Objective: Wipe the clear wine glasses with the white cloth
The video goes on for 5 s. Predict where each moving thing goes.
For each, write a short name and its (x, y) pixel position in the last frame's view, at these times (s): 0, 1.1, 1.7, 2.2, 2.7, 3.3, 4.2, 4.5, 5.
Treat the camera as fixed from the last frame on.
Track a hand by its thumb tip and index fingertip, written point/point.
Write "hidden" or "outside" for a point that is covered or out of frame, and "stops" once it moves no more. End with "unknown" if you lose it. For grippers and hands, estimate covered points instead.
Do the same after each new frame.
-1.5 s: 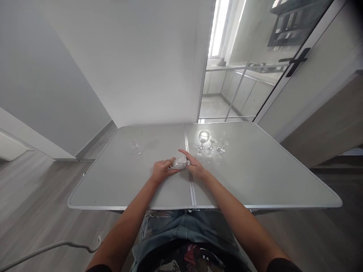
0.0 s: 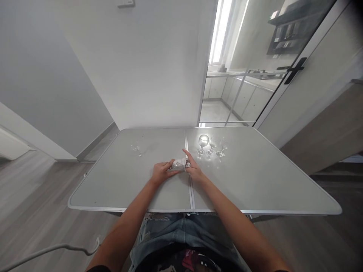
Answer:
white cloth: (180, 164) (180, 163) (180, 163) (190, 159) (182, 165) (178, 161) (173, 155) (174, 158) (178, 156)
clear wine glass: (178, 165) (177, 165) (177, 165) (179, 162) (178, 167) (174, 164) (177, 163) (178, 162) (170, 160)
left hand: (178, 172)/(175, 162) (178, 172)/(175, 161) (178, 171)/(174, 160) (175, 167)/(175, 157) (178, 172)/(177, 174) (174, 168)/(173, 172) (171, 167)/(171, 170) (173, 167)/(173, 170) (168, 162)/(169, 166)
right hand: (186, 170)/(184, 150) (186, 170)/(181, 153) (188, 170)/(183, 153) (195, 161)/(196, 149) (189, 159)/(180, 155) (186, 153)/(180, 156) (170, 163)/(170, 163) (181, 149)/(182, 155) (174, 166)/(177, 153)

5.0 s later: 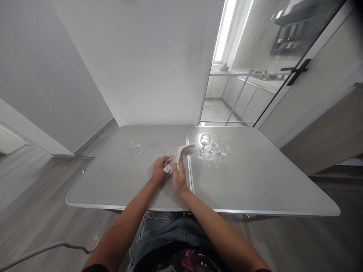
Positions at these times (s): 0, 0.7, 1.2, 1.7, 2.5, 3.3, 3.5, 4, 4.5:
white cloth: (179, 155) (173, 158) (173, 160) (174, 151) (169, 161) (175, 166) (176, 166) (174, 167) (171, 161)
clear wine glass: (171, 158) (178, 161) (170, 155) (169, 155) (168, 156) (168, 155) (169, 155) (166, 155) (163, 154)
left hand: (169, 160)/(169, 164) (174, 166)/(173, 168) (168, 159)/(168, 164) (171, 165)/(172, 167) (170, 160)/(171, 160) (170, 160)/(165, 157) (168, 159)/(169, 150) (167, 158)/(165, 149) (165, 157)/(162, 148)
right hand: (175, 164)/(179, 152) (177, 150)/(180, 157) (175, 159)/(173, 152) (170, 160)/(171, 162) (175, 155)/(167, 156) (175, 159)/(174, 162) (175, 159)/(174, 163) (170, 163)/(172, 164) (171, 164)/(172, 164)

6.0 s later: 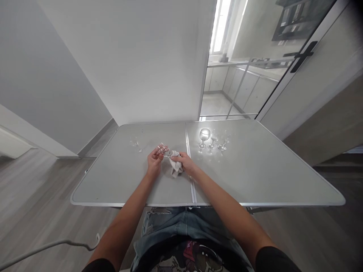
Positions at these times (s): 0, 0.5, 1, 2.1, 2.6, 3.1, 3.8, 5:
white cloth: (176, 164) (171, 158) (173, 158) (176, 152) (173, 157) (174, 152) (174, 153) hidden
clear wine glass: (163, 151) (162, 151) (163, 151) (160, 159) (157, 159) (156, 157) stops
left hand: (163, 155)/(162, 146) (163, 154)/(160, 145) (163, 154)/(161, 145) (172, 157)/(170, 154) (170, 155)/(168, 153) stops
right hand: (172, 158)/(173, 161) (173, 161)/(172, 160) (172, 161)/(174, 160) (177, 149)/(174, 151) (176, 150)/(172, 152) (174, 153)/(172, 152) (174, 153)/(173, 154) unknown

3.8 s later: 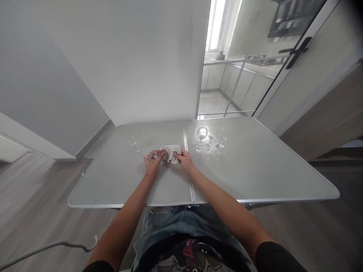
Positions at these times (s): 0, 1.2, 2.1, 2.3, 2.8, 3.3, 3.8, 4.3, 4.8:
white cloth: (172, 153) hidden (178, 176) (177, 175) (177, 176) (192, 175) (208, 170) (207, 166) (207, 165)
clear wine glass: (154, 157) (154, 156) (158, 149) (165, 152) (177, 153) (198, 146) (210, 143) (211, 141) (211, 139)
left hand: (165, 153)/(163, 152) (165, 153)/(163, 153) (163, 152)/(162, 153) (168, 155)/(166, 153) (173, 158)/(176, 154) (180, 166)/(182, 154) (180, 166)/(183, 165) stops

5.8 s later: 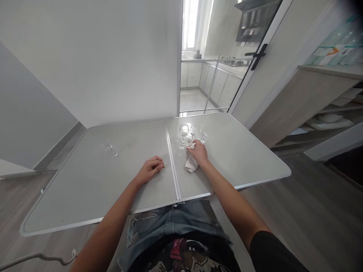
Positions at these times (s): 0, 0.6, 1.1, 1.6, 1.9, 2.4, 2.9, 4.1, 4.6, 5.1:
white cloth: (191, 163) (194, 177) (172, 165) (163, 151) (155, 163) (160, 161) stops
clear wine glass: (110, 148) (108, 154) (109, 149) (148, 156) (152, 164) (153, 162) (153, 162) (156, 162) stops
left hand: (162, 166)/(163, 170) (116, 154)/(113, 157) (118, 149)/(109, 148) (148, 161)/(142, 152) (155, 169)/(150, 159) stops
right hand: (188, 148)/(191, 144) (195, 166)/(196, 169) (181, 160)/(175, 160) (170, 154)/(171, 153) (161, 165)/(161, 161) (164, 170)/(156, 165) (161, 167)/(155, 155) (166, 164)/(157, 147) stops

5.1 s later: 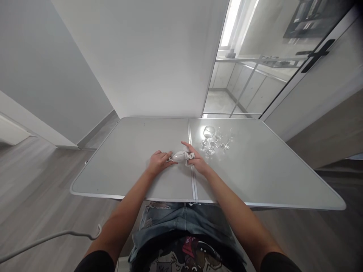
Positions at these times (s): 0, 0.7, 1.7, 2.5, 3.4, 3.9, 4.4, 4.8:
white cloth: (183, 157) (184, 154) (179, 155) (181, 153) (187, 152) (184, 150) (178, 156) (178, 143)
clear wine glass: (178, 157) (177, 157) (176, 156) (176, 155) (179, 156) (177, 156) (170, 152) (169, 149)
left hand: (175, 163)/(172, 154) (175, 164)/(172, 155) (175, 162)/(172, 154) (175, 162)/(171, 155) (177, 164)/(173, 156) (175, 164)/(172, 156) (172, 157)/(168, 155) (169, 152)/(167, 151)
right hand: (189, 163)/(182, 144) (187, 162)/(184, 143) (185, 162)/(180, 144) (185, 162)/(183, 140) (189, 157)/(186, 143) (186, 155)/(182, 149) (183, 151)/(178, 151) (175, 163)/(171, 148)

